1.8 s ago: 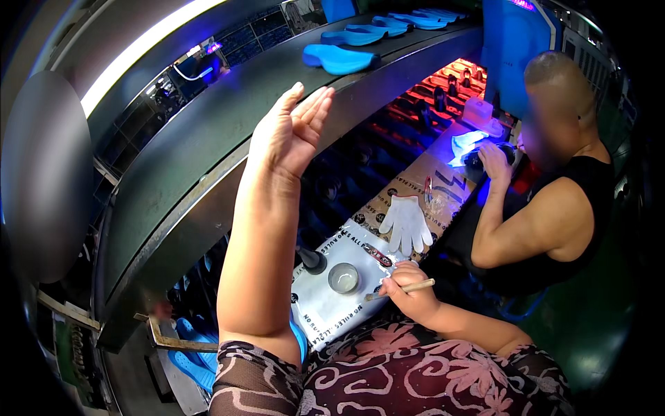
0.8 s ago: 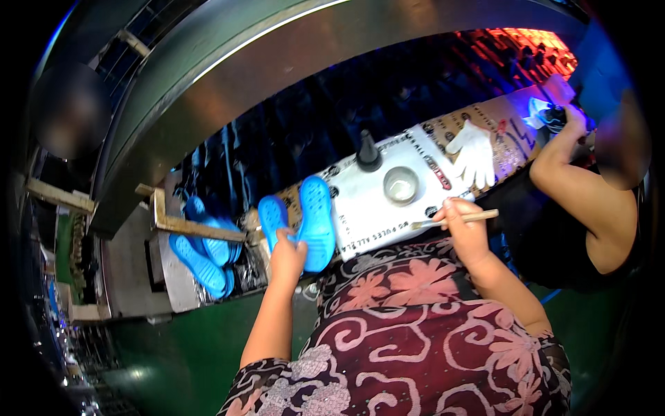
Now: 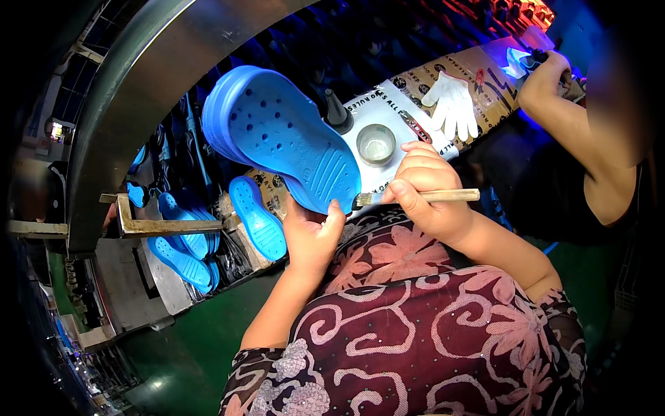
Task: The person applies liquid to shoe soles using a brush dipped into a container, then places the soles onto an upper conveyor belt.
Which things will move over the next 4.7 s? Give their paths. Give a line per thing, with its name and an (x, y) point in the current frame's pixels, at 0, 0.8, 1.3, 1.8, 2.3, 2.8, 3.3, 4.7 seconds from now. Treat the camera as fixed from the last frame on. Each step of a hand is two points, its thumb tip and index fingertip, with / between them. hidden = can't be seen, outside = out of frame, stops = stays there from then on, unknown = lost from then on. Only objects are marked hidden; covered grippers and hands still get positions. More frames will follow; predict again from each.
wooden-handled brush: (418, 197) (424, 197) (421, 199) (418, 198) (434, 187) (449, 177) (451, 168) (414, 193)
blue shoe sole: (283, 140) (283, 144) (279, 156) (287, 202) (256, 168) outside outside outside
blue shoe sole: (258, 217) (258, 217) (258, 217) (258, 217) (258, 217) (258, 217) (258, 217) (288, 143)
left hand: (336, 203)/(314, 176) (336, 205)/(313, 182) (342, 204)/(322, 184) (342, 204)/(333, 189) (330, 188)/(310, 167) outside (304, 130)/(299, 115) (336, 202)/(313, 180)
right hand: (394, 184)/(396, 199) (392, 185)/(404, 193) (388, 193)/(402, 195) (386, 190)/(399, 195) (403, 173)/(415, 183) (429, 162)/(432, 179) (433, 154)/(432, 171) (388, 184)/(394, 192)

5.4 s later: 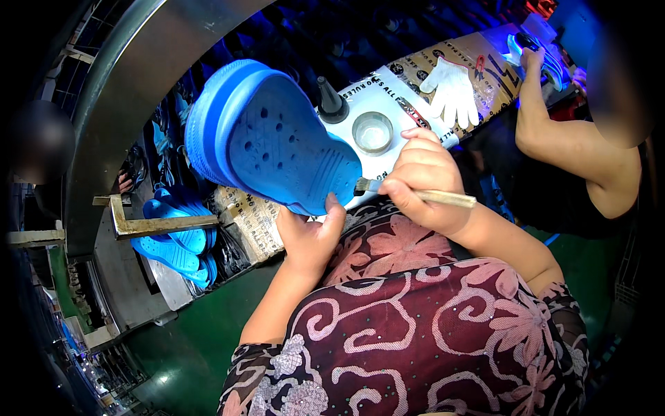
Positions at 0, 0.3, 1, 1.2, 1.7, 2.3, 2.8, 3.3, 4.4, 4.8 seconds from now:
wooden-handled brush: (416, 193) (419, 189) (429, 194) (450, 172) (479, 153) (490, 145) (481, 151) hidden (215, 244) (217, 264)
blue shoe sole: (274, 140) (270, 148) (266, 169) (256, 142) hidden hidden hidden hidden hidden hidden
blue shoe sole: (177, 223) (177, 223) (177, 223) (177, 223) (177, 223) (177, 223) (177, 223) (177, 223) (177, 224) (177, 238)
blue shoe sole: (166, 253) (166, 253) (166, 253) (166, 253) (166, 253) (166, 253) (166, 253) (166, 253) (179, 243) (176, 262)
blue shoe sole: hidden hidden hidden hidden hidden hidden hidden (196, 277) (223, 267) (223, 283)
blue shoe sole: hidden hidden hidden hidden hidden hidden hidden hidden (225, 274) (226, 289)
left hand: (332, 197)/(312, 177) (333, 197)/(318, 178) (329, 194)/(315, 169) (321, 185)/(307, 154) unknown
right hand: (383, 184)/(396, 187) (385, 185)/(398, 188) (396, 178)/(410, 186) (427, 149)/(429, 169) (472, 138)/(461, 148) (484, 132)/(477, 139) (476, 133)/(461, 146) (253, 186)/(243, 188) (220, 247)/(202, 225) (221, 265)/(206, 244)

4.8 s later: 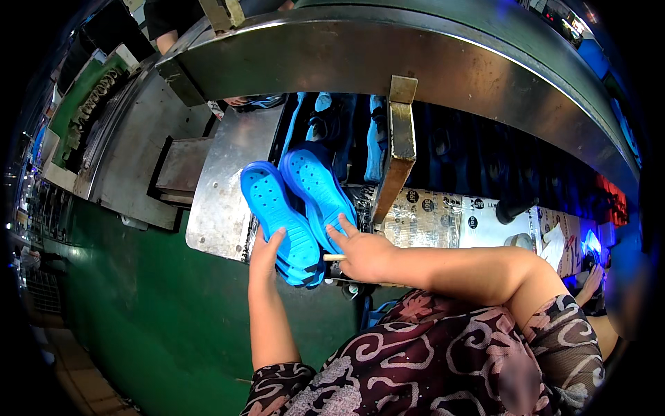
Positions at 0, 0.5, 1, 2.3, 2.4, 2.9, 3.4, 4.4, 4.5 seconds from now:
wooden-handled brush: (337, 257) (337, 222) (380, 268) (543, 265) (546, 266) (530, 252) (552, 260) (555, 287) (555, 287)
blue shoe sole: (320, 198) (314, 213) (368, 278) (450, 229) (448, 232) (472, 244) (500, 229) (531, 214) (532, 214)
blue shoe sole: (281, 216) (268, 223) (330, 305) (516, 225) stops
blue shoe sole: hidden hidden (337, 230) (455, 235) stops
blue shoe sole: (299, 271) (284, 278) (338, 336) hidden hidden hidden hidden hidden hidden
blue shoe sole: (306, 282) (292, 288) hidden hidden hidden hidden hidden hidden hidden
left hand: (283, 228)/(274, 216) (270, 236)/(265, 229) (332, 311)/(316, 298) (427, 246)/(413, 235) (422, 246)/(412, 238) (454, 265)/(444, 252) (489, 265)/(476, 238) (514, 265)/(511, 239) (515, 265)/(511, 239)
right hand: (347, 263)/(333, 227) (320, 236)/(337, 211) (377, 287)/(385, 259) (557, 254)/(537, 258) (554, 256)/(538, 260) (526, 247)/(524, 251) (558, 250)/(546, 253) (553, 278)/(549, 281) (553, 278)/(549, 281)

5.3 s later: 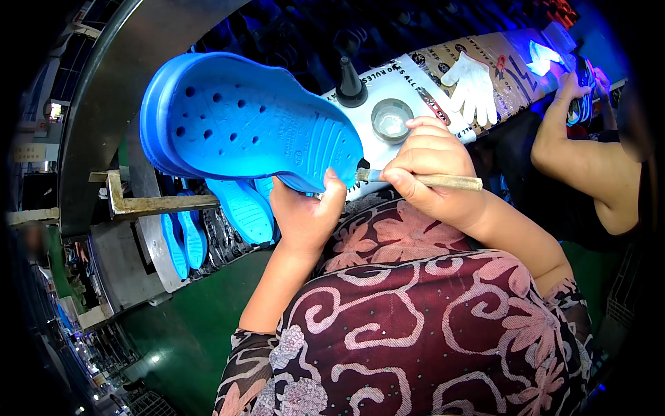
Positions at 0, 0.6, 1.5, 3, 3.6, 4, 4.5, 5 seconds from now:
wooden-handled brush: (420, 179) (418, 189) (478, 146) (454, 146) (440, 177) (441, 173) (435, 182) (433, 186)
blue shoe sole: (243, 209) (243, 209) hidden (243, 190) (286, 116) (290, 115) (289, 118) (282, 136)
right hand: (389, 175)/(399, 177) (386, 185)/(397, 182) (464, 129)/(461, 145) (438, 128)/(433, 146) (406, 170)/(415, 175) (408, 167)/(418, 170) (403, 174)/(412, 176) (402, 180)/(414, 184)

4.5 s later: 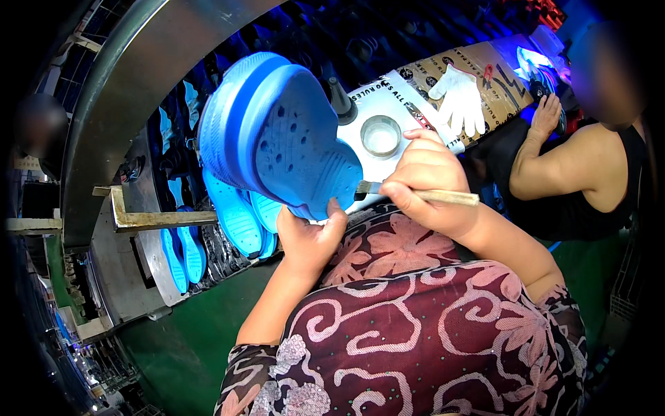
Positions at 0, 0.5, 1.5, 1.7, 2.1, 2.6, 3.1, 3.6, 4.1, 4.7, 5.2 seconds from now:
wooden-handled brush: (418, 193) (415, 197) (458, 167) (477, 166) (477, 156) (437, 162) (426, 131) (402, 130) (414, 120) (415, 173) (417, 174)
blue shoe sole: (281, 137) (274, 154) (283, 104) (410, 27) hidden hidden hidden hidden hidden hidden hidden
blue shoe sole: (265, 211) (265, 211) (265, 211) (265, 211) (265, 211) (265, 211) (258, 176) (270, 184) (280, 183) (270, 127) (268, 130)
left hand: (333, 201)/(316, 181) (335, 200)/(323, 176) (309, 188)/(287, 133) (434, 41)/(417, 22) outside (265, 207)/(250, 190) (255, 208)/(244, 203) (272, 211)/(277, 208) (284, 211)/(289, 203) (324, 184)/(301, 160) (323, 189)/(302, 166)
right hand: (386, 187)/(395, 188) (385, 193)/(397, 196) (435, 148)/(437, 166) (452, 147)/(451, 163) (463, 138)/(459, 155) (419, 148)/(417, 163) (410, 121)/(409, 130) (386, 129)/(393, 132) (396, 115)/(399, 122) (385, 166)/(390, 174) (381, 169)/(393, 175)

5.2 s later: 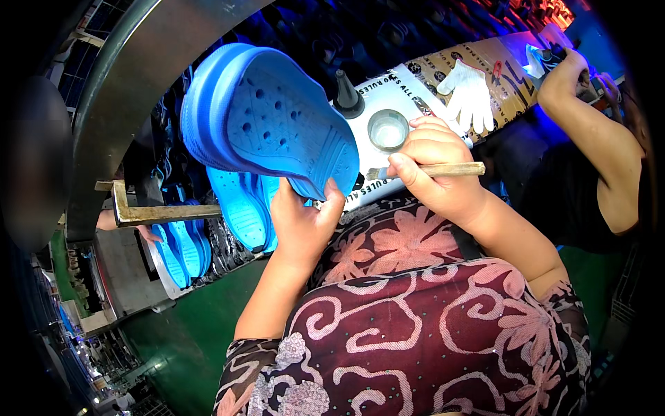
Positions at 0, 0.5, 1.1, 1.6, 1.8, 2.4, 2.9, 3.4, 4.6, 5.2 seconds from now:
wooden-handled brush: (426, 171) (417, 184) (409, 188) (415, 193) (413, 186) (458, 154) (477, 146) (438, 146) (426, 181) (420, 189)
blue shoe sole: (272, 123) (270, 134) (276, 175) (320, 196) (314, 193) (321, 95) hidden hidden hidden hidden
blue shoe sole: (239, 208) (239, 208) (239, 208) (239, 208) (239, 208) (239, 208) (237, 202) (237, 200) (283, 131) (285, 123)
left hand: (330, 183)/(307, 160) (329, 187)/(308, 164) (334, 188)/(325, 154) (340, 183)/(331, 150) (338, 185)/(324, 154) (339, 166)/(324, 107) unknown
right hand: (389, 164)/(401, 171) (380, 180)/(393, 182) (369, 184)/(386, 185) (368, 181)/(387, 183) (369, 176)/(389, 180) (431, 140)/(436, 156) (459, 128)/(459, 145) (419, 134)/(418, 151) (392, 172)/(403, 184) (386, 183)/(400, 187)

